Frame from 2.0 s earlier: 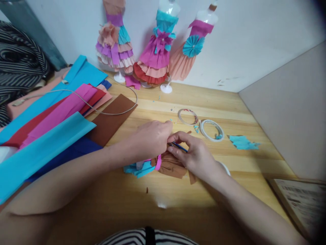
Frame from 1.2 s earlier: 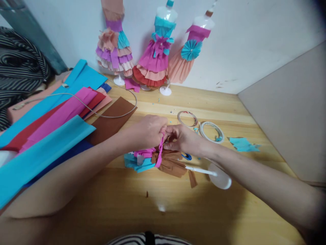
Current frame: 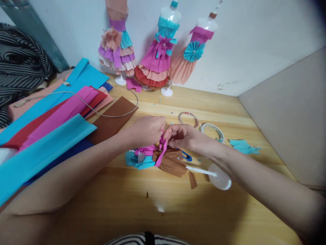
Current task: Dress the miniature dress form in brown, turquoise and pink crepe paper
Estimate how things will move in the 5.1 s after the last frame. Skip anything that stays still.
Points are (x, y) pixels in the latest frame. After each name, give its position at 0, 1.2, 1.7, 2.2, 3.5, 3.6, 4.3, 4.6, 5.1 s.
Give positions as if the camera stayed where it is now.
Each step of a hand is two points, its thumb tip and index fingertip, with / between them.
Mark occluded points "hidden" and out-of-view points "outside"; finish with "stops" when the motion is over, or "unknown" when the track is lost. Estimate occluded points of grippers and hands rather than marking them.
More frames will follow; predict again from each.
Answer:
left hand: (161, 130)/(159, 133) (160, 133)/(162, 133) (161, 133)/(163, 133) (160, 132)/(160, 134) (158, 139)/(158, 140) (156, 138)/(156, 140) (158, 136)/(156, 137) (158, 135)/(156, 136) (157, 138)/(155, 139)
right hand: (166, 148)/(165, 142) (167, 142)/(165, 137) (162, 151)/(164, 143) (159, 148)/(160, 143) (166, 152)/(159, 143) (167, 151)/(159, 142) (165, 147)/(166, 146) (166, 152)/(161, 152) (162, 151)/(159, 152)

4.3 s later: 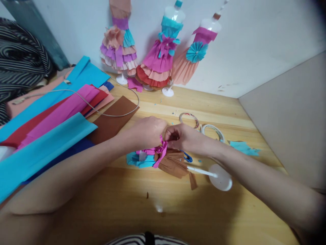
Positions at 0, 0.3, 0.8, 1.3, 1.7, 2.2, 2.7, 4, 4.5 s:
left hand: (159, 136)/(158, 137) (159, 135)/(157, 136) (158, 138)/(156, 140) (158, 140)/(155, 142) (156, 139)/(154, 139) (153, 135)/(151, 138) (165, 141)/(159, 141) (163, 141)/(159, 142) (163, 141)/(159, 146)
right hand: (166, 147)/(167, 147) (167, 153)/(162, 153) (163, 151)/(160, 152) (163, 151)/(160, 153) (176, 150)/(175, 151) (177, 146)/(175, 148) (172, 149)/(175, 154) (176, 145)/(180, 147) (172, 138)/(169, 142)

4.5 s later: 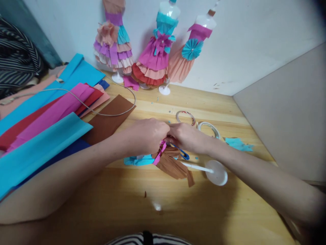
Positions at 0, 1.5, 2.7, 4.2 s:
left hand: (160, 139)/(156, 144) (158, 144)/(158, 146) (160, 146)/(164, 145) (169, 200)/(175, 204)
right hand: (169, 137)/(166, 141) (168, 153)/(171, 160) (165, 155)/(169, 161) (163, 135)/(159, 142)

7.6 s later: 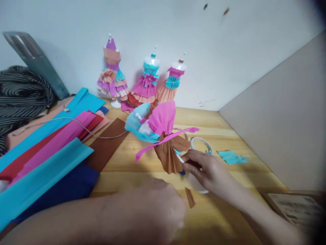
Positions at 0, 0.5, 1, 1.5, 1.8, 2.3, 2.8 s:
miniature dress form with brown, turquoise and pink paper: (166, 142) (162, 135) (159, 138) (158, 137) (156, 139) (161, 143) (161, 143)
pink crepe paper strip: (164, 140) (164, 140) (160, 129) (158, 131) (160, 128) (160, 134) (160, 135)
left hand: (167, 231)/(161, 226) (154, 132)/(160, 134) (157, 138)/(166, 132) (173, 137)/(169, 130) (170, 127)/(164, 124) (175, 132)/(170, 132) (176, 132)/(171, 134)
right hand: (183, 161)/(186, 169) (160, 163)/(165, 166) (156, 158)/(163, 165) (158, 158)/(163, 165) (164, 160)/(170, 166) (176, 154)/(175, 156) (175, 153)/(173, 155)

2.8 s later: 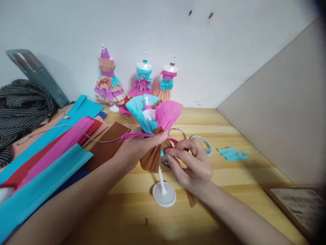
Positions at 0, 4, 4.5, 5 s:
miniature dress form with brown, turquoise and pink paper: (156, 144) (150, 146) (160, 157) (160, 167)
pink crepe paper strip: (155, 136) (159, 138) (164, 147) (169, 161)
left hand: (169, 132)/(165, 135) (160, 137)/(160, 137) (173, 150)/(173, 142) (166, 159)/(174, 162)
right hand: (170, 153)/(167, 155) (176, 152)/(172, 150) (175, 145)/(177, 151) (182, 145)/(179, 163)

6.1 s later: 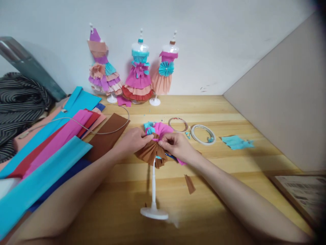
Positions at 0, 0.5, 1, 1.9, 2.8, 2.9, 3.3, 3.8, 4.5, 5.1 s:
miniature dress form with brown, turquoise and pink paper: (154, 151) (153, 152) (153, 152) (153, 149) (148, 144) (146, 142) (143, 139) (142, 135) (168, 147) (166, 151)
pink crepe paper strip: (157, 140) (155, 140) (155, 140) (158, 138) (159, 134) (156, 131) (150, 125) (149, 121) (160, 152) (163, 160)
blue thread snips: (171, 156) (171, 156) (171, 156) (171, 156) (171, 156) (169, 159) (164, 161) (174, 156) (192, 122) (212, 122)
left hand: (153, 136)/(141, 142) (147, 135)/(143, 142) (145, 134)/(144, 142) (158, 139)/(154, 140) (152, 128)/(154, 135) (150, 125)/(152, 133) (147, 120)/(148, 126) (142, 117)/(146, 122) (161, 149)/(162, 138) (163, 154)/(172, 150)
right hand: (158, 142)/(165, 149) (160, 143)/(167, 151) (163, 143)/(170, 150) (158, 142)/(164, 147) (171, 143)/(174, 148) (174, 159)/(173, 156) (176, 161)/(171, 162) (180, 158)/(174, 157) (188, 124)/(195, 135) (193, 125)/(204, 138)

